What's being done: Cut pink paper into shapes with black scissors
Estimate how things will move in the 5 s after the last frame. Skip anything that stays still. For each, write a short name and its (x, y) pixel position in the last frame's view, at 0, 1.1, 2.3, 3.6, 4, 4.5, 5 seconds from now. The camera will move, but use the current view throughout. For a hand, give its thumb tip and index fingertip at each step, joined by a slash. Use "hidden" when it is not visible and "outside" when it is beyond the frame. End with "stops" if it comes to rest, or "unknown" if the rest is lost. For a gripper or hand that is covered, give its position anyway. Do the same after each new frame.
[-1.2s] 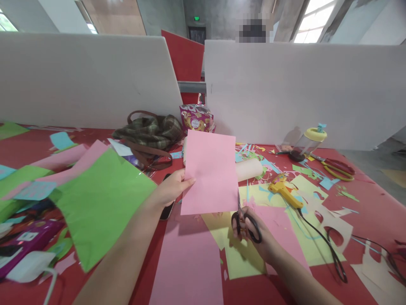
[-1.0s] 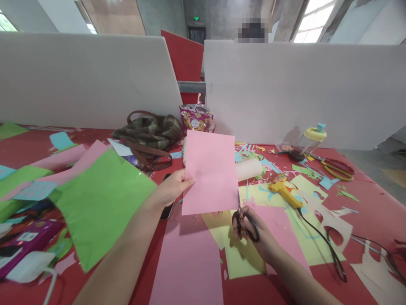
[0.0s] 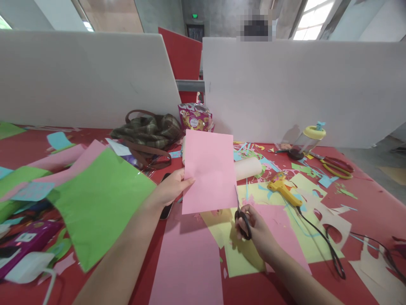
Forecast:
pink paper sheet: (209, 170) (211, 173) (215, 178) (216, 181) stops
left hand: (201, 180)/(204, 175) (199, 181)/(201, 177) (202, 185)/(198, 188) (203, 188)/(195, 193) (203, 188)/(195, 191) (205, 189)/(200, 192) (204, 190)/(196, 195)
right hand: (238, 216)/(245, 220) (248, 214)/(241, 222) (244, 212)/(243, 219) (248, 212)/(245, 216) (245, 211)/(246, 216) (242, 212)/(247, 217) (245, 211)/(246, 213)

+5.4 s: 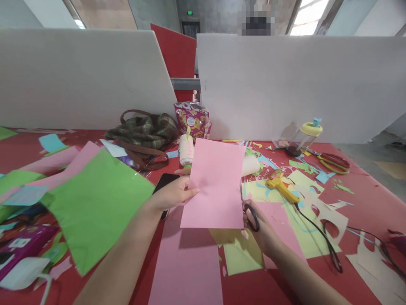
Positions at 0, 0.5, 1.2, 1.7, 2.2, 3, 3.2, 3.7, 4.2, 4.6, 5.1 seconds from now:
pink paper sheet: (216, 184) (217, 183) (216, 184) (217, 187) (213, 186) (203, 185) (205, 186) (206, 193) (203, 195) (203, 194) (229, 175)
black scissors: (246, 210) (245, 210) (244, 210) (246, 209) (243, 210) (237, 219) (237, 219) (236, 220) (235, 224) (234, 225) (243, 214)
left hand: (202, 191)/(197, 196) (203, 191)/(197, 196) (203, 191)/(200, 193) (204, 194)/(205, 194) (198, 191)/(201, 188) (188, 175)/(189, 177) (189, 176)/(188, 180) (190, 179)/(188, 184) (188, 180)/(188, 183) (187, 178)/(187, 175) (211, 193)/(213, 200)
right hand: (247, 208)/(244, 213) (243, 209)/(246, 215) (243, 210)/(246, 213) (246, 209)/(246, 213) (245, 211)/(249, 216) (238, 220)/(243, 222) (240, 221)/(241, 222) (241, 224)/(240, 226) (237, 228)/(240, 226) (235, 230)/(241, 227) (245, 215)/(249, 218)

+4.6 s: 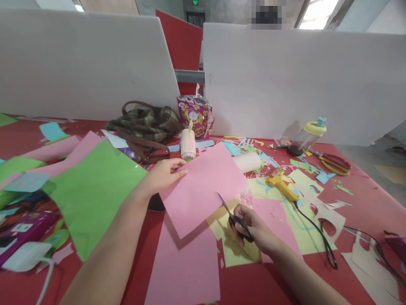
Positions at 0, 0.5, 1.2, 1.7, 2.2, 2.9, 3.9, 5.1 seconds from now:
pink paper sheet: (204, 188) (231, 170) (239, 173) (226, 171) (230, 175) (228, 174) stops
black scissors: (233, 219) (243, 209) (244, 208) (242, 209) (240, 207) (240, 207) (240, 208) (243, 206)
left hand: (189, 172)/(189, 169) (213, 187)/(214, 194) (223, 182)/(226, 194) (224, 185)/(229, 192) (222, 189)/(226, 194) (222, 191)/(228, 205) (222, 193)/(229, 205) (223, 193)/(227, 209)
right hand: (235, 224)/(241, 222) (245, 211)/(249, 214) (240, 212)/(248, 212) (249, 211)/(243, 218) (244, 205)/(237, 213) (241, 206)/(237, 212) (238, 206)/(240, 215) (245, 203)/(241, 212)

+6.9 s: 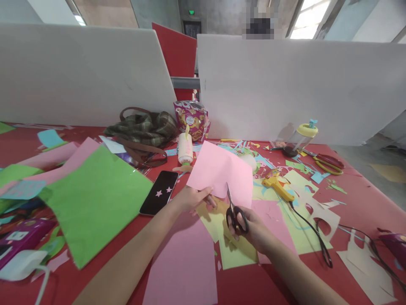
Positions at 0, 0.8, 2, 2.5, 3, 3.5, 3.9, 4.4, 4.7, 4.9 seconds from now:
pink paper sheet: (221, 174) (222, 177) (219, 184) (219, 187) (220, 188) (219, 188) (219, 190) (222, 193) stops
black scissors: (233, 212) (232, 215) (230, 222) stops
left hand: (213, 189)/(214, 204) (213, 194)/(213, 202) (206, 200)/(205, 208) (206, 203)/(206, 206) (207, 205)/(208, 205) (205, 206)/(207, 206) (208, 208)/(208, 214) (211, 213)/(215, 214) (211, 213)/(214, 214) (211, 213)/(213, 217)
right hand: (238, 213)/(233, 224) (241, 218)/(236, 226) (235, 228)/(235, 233) (236, 230)/(235, 235) (233, 229)/(234, 233) (230, 232)/(237, 231) stops

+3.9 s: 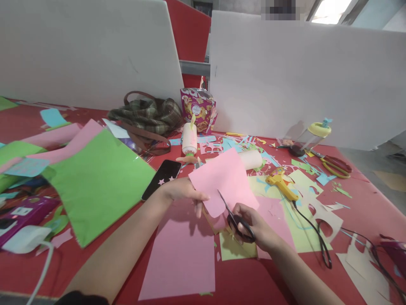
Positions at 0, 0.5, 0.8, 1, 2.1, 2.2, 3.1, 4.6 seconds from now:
pink paper sheet: (225, 184) (227, 187) (227, 187) (227, 188) (228, 194) (228, 194) (233, 203) (247, 233)
black scissors: (233, 217) (234, 217) (233, 217) (233, 217) (236, 218) (236, 218) (237, 216) (246, 205)
left hand: (212, 201)/(211, 206) (215, 206)/(218, 207) (215, 206)/(218, 207) (215, 205)/(216, 209) (219, 213)/(221, 219) (218, 213)/(221, 219) (227, 220)/(222, 233) (226, 200)/(230, 191)
right hand: (237, 227)/(239, 223) (237, 225)/(239, 223) (236, 225)/(240, 222) (236, 225)/(241, 223) (235, 225)/(242, 222) (233, 223)/(242, 222) (232, 223)/(242, 221) (249, 210)/(245, 210)

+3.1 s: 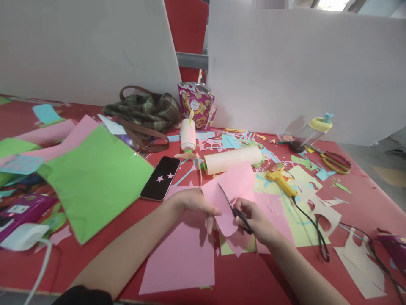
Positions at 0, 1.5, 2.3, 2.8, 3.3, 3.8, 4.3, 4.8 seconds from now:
pink paper sheet: (232, 200) (246, 229) (246, 229) (246, 229) (246, 229) (247, 230) (252, 235) (259, 237)
black scissors: (236, 213) (246, 201) (251, 193) (246, 194) stops
small rounded pink paper cutout: hidden (219, 188) (226, 189) (230, 189) (230, 190) (230, 191) (231, 192) (237, 190)
left hand: (226, 216)/(221, 229) (225, 196)/(229, 187) unknown
right hand: (231, 219)/(241, 217) (248, 206)/(244, 206) (249, 198)/(254, 196) (250, 203)/(252, 201) stops

